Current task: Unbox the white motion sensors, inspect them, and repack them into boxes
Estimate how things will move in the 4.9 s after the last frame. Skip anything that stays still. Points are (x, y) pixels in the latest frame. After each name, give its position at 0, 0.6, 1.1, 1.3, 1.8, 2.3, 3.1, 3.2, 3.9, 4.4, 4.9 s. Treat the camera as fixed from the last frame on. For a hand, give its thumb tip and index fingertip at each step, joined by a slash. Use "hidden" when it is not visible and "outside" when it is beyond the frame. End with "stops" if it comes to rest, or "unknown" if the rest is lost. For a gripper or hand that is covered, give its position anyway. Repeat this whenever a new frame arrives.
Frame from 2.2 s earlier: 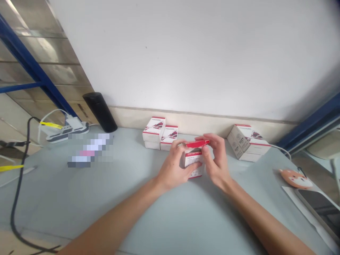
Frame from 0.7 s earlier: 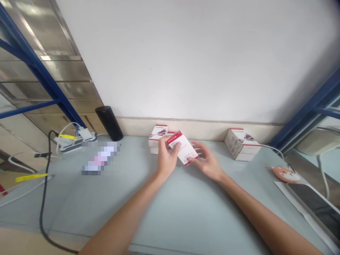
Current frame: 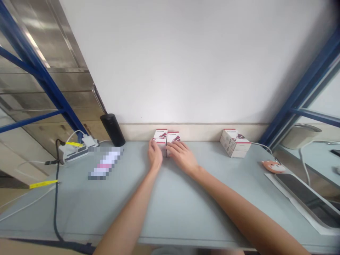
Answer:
white and red cardboard box: (242, 142) (242, 142) (242, 141) (233, 135) (203, 151) (197, 152) (203, 150) (202, 150) (200, 152) stops
left hand: (153, 141)/(156, 139) (165, 145)/(158, 138) (193, 165)/(200, 165) (196, 166)/(203, 166) (200, 161)/(197, 146) (199, 161)/(197, 145) (198, 159)/(205, 151) stops
right hand: (172, 153)/(166, 148) (215, 140)/(214, 131) (234, 141)/(241, 135) (235, 139)/(239, 134) (211, 158)/(211, 147) (206, 162)/(204, 147) (209, 154)/(204, 143) (209, 153)/(203, 143) (221, 146)/(215, 144) (223, 146)/(217, 145) (225, 147)/(218, 147)

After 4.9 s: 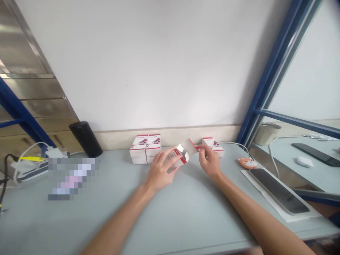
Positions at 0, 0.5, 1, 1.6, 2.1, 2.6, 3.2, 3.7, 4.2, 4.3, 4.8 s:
white and red cardboard box: (178, 157) (177, 159) (178, 159) (177, 160) (177, 159) (177, 159) (181, 160) (182, 161) (178, 160) (178, 160) (175, 163)
left hand: (176, 165)/(182, 157) (175, 168)/(181, 158) (177, 168)/(178, 147) (178, 167)/(176, 148) (178, 166)/(176, 148) (180, 166)/(178, 149) (183, 168)/(183, 155) (182, 166)/(183, 154) (181, 164)/(176, 146) (179, 166)/(177, 148) (171, 173)/(173, 156)
right hand: (202, 150)/(197, 150) (209, 150)/(203, 148) (192, 160)/(185, 156) (190, 157)/(192, 161) (191, 158)/(184, 152) (191, 159)/(185, 154) (188, 158)/(187, 158) (191, 161)/(184, 159) (192, 161)/(184, 159) (192, 161)/(184, 159) (192, 163)/(188, 165)

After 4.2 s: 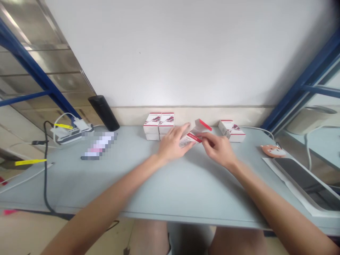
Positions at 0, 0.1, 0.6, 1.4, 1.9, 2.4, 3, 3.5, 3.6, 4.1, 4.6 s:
white and red cardboard box: (191, 137) (191, 138) (188, 141) (188, 143) (189, 141) (183, 139) (180, 138) stops
white motion sensor: hidden hidden hidden hidden (209, 133) (211, 136) (190, 144) (193, 147) (194, 149) (193, 155) (195, 150)
clear plastic bag: hidden hidden hidden hidden (211, 132) (213, 134) (192, 142) (195, 145) (195, 147) (195, 152) (197, 148)
left hand: (193, 142)/(189, 124) (191, 144)/(190, 125) (182, 150)/(186, 134) (181, 152)/(187, 136) (182, 150)/(186, 134) (176, 143)/(180, 133) (192, 147)/(193, 147) (195, 151)/(196, 149) (193, 151)/(196, 150) (187, 143)/(200, 148) (187, 145)/(197, 146)
right hand: (205, 141)/(197, 138) (205, 140)/(197, 138) (204, 142)/(200, 144) (204, 143)/(201, 143) (213, 131)/(214, 132) (224, 125)/(224, 128) (201, 132)/(198, 133) (203, 133)/(204, 140) (203, 133)/(206, 142) (204, 133)/(209, 146) (208, 131)/(209, 142)

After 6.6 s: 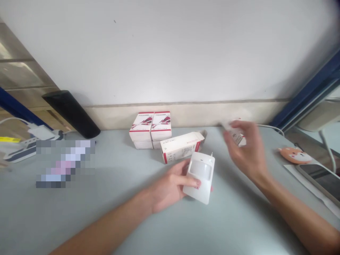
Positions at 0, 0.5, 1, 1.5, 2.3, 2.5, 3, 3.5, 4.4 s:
white and red cardboard box: (181, 147) (181, 147) (181, 147) (181, 147) (179, 149) (179, 149) (196, 147) (194, 143) (194, 143)
clear plastic bag: (231, 129) (216, 131) (219, 129) stops
left hand: (202, 186)/(208, 166) (200, 181)/(204, 158) (200, 183)/(204, 162) (201, 185)/(204, 162) (201, 185)/(205, 162) (201, 185)/(204, 163) (202, 186)/(206, 162) (186, 157)/(199, 148) (190, 169)/(203, 155)
right hand: (228, 134)/(232, 126) (219, 137)/(219, 133) (215, 146)/(206, 135) (208, 144)/(207, 141) (206, 144)/(207, 135) (208, 144)/(204, 141) (218, 141)/(217, 130) (215, 145)/(209, 146) (229, 127)/(224, 136)

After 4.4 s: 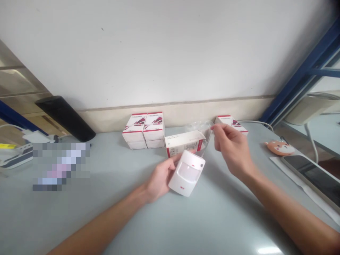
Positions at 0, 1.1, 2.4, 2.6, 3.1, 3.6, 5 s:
white motion sensor: (187, 174) (185, 170) (178, 167) (177, 167) (174, 163) (172, 163) (176, 163)
left hand: (179, 166)/(193, 152) (177, 158)/(192, 156) (171, 157)/(186, 155) (170, 157)/(185, 154) (168, 154)/(179, 152) (166, 153)/(178, 151) (171, 153)/(185, 153)
right hand: (214, 125)/(211, 133) (262, 105)/(260, 115) (239, 115)/(249, 105) (233, 117)/(241, 106) (206, 134)/(200, 131) (195, 149)/(186, 147) (213, 143)/(203, 131)

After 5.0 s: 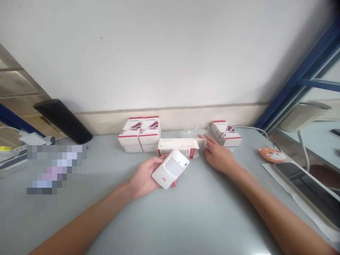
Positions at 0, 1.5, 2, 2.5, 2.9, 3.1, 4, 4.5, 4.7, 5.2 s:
white motion sensor: (171, 169) (173, 170) (173, 174) (172, 173) (176, 176) (178, 178) (170, 170) (176, 177) (175, 174) (171, 168)
clear plastic bag: (193, 132) (209, 129) (194, 141) (194, 140) (193, 140) (195, 140) (191, 145) (191, 143) stops
left hand: (166, 159)/(179, 159) (165, 163)/(177, 158) (165, 165)/(179, 160) (166, 166)/(181, 162) (169, 167)/(182, 165) (172, 169)/(184, 167) (163, 159)/(178, 161) (169, 166)/(183, 152) (167, 162)/(174, 145) (166, 157)/(180, 158)
right hand: (208, 149)/(199, 136) (218, 130)/(214, 133) (200, 139)/(187, 140) (188, 152)/(184, 144) (188, 151)/(182, 148) (194, 147)/(184, 143) (184, 153)/(173, 158) (191, 148)/(177, 156) (192, 146)/(178, 153) (191, 147)/(178, 149)

